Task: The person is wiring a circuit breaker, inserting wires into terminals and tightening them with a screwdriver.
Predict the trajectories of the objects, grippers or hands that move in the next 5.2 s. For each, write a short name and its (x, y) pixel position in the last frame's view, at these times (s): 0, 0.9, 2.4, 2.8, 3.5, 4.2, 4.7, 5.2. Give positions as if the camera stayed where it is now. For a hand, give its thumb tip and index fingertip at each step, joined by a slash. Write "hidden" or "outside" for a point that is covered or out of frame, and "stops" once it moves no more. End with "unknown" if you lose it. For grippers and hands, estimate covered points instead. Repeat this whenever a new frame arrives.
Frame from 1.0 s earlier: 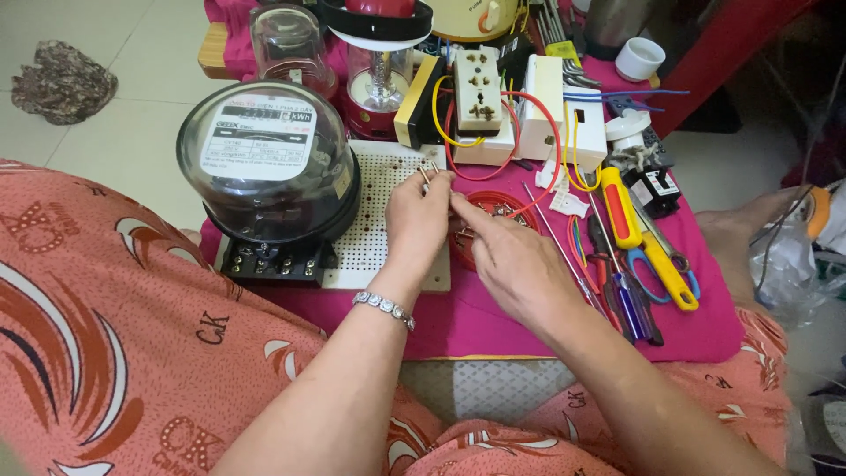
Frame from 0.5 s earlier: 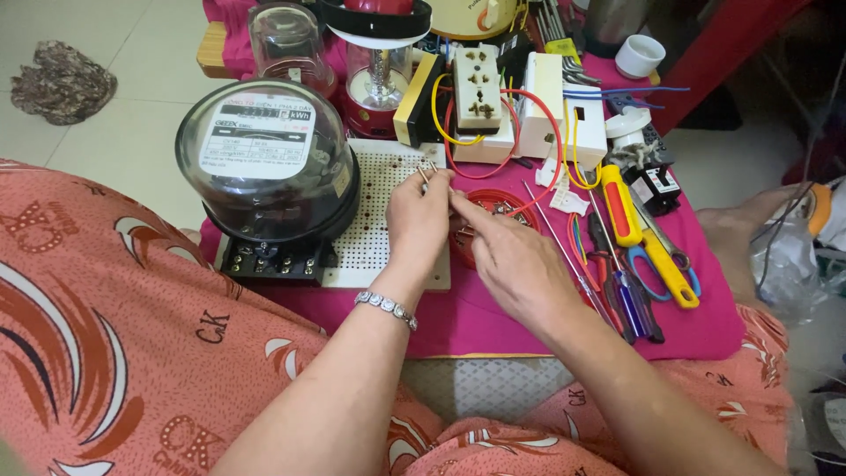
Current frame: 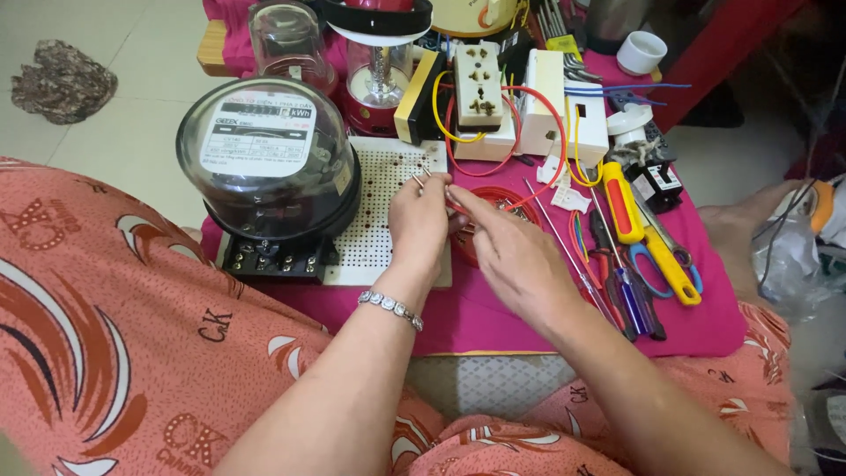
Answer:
red wire pair: (562, 145) (559, 154) (573, 137) (583, 138) (578, 143) (573, 144) (567, 134) (567, 133)
white plug casing: hidden hidden (466, 200) (465, 211) (459, 193) (514, 194) (566, 204) (566, 204)
small orange screwdriver: hidden hidden (515, 196) (536, 185) (514, 198) (548, 199) (603, 199) (576, 211)
left hand: (444, 180)/(451, 181) (425, 167)/(429, 176) (462, 171)/(463, 175) (470, 176)/(473, 182) (441, 149)/(459, 150) (430, 150)/(445, 154) (430, 157)/(373, 155) (424, 164)/(426, 149)
right hand: (486, 230)/(454, 194) (520, 243)/(485, 216) (503, 208)/(494, 196) (520, 195)/(515, 186) (489, 206)/(501, 186) (526, 213)/(534, 203) (580, 211)/(585, 219) (578, 231)/(582, 210)

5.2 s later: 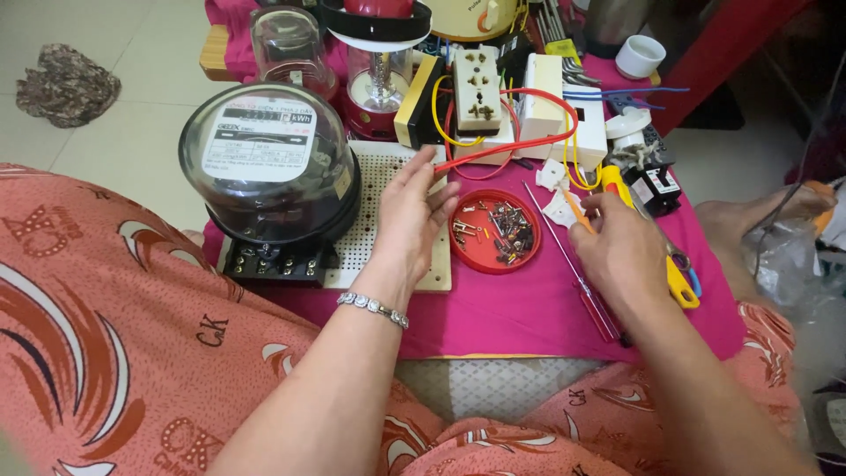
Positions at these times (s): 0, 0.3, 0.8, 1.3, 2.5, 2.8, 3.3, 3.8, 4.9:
red wire pair: (568, 134) (568, 136) (568, 137) (568, 139) (571, 138) (573, 139) (576, 143) (558, 123) (519, 81)
small orange screwdriver: (578, 212) (572, 211) (565, 214) (558, 205) (555, 211) stops
long red-handled screwdriver: (572, 264) (572, 264) (572, 264) (572, 264) (550, 228) (544, 219) (548, 221) (554, 219) (533, 271)
left hand: (425, 164)/(427, 149) (424, 167)/(425, 153) (427, 167)/(424, 154) (429, 168)/(424, 158) (433, 169)/(429, 159) (435, 166)/(431, 156) (439, 184)/(435, 153) (443, 178)/(449, 163) (440, 178)/(446, 156)
right hand: (580, 231)/(584, 210) (570, 228)/(579, 217) (560, 230)/(577, 216) (561, 222)/(571, 220) (550, 244)/(559, 245) (562, 245)/(567, 248) (563, 231)/(552, 239) (566, 230)/(548, 216) (541, 300)/(528, 257)

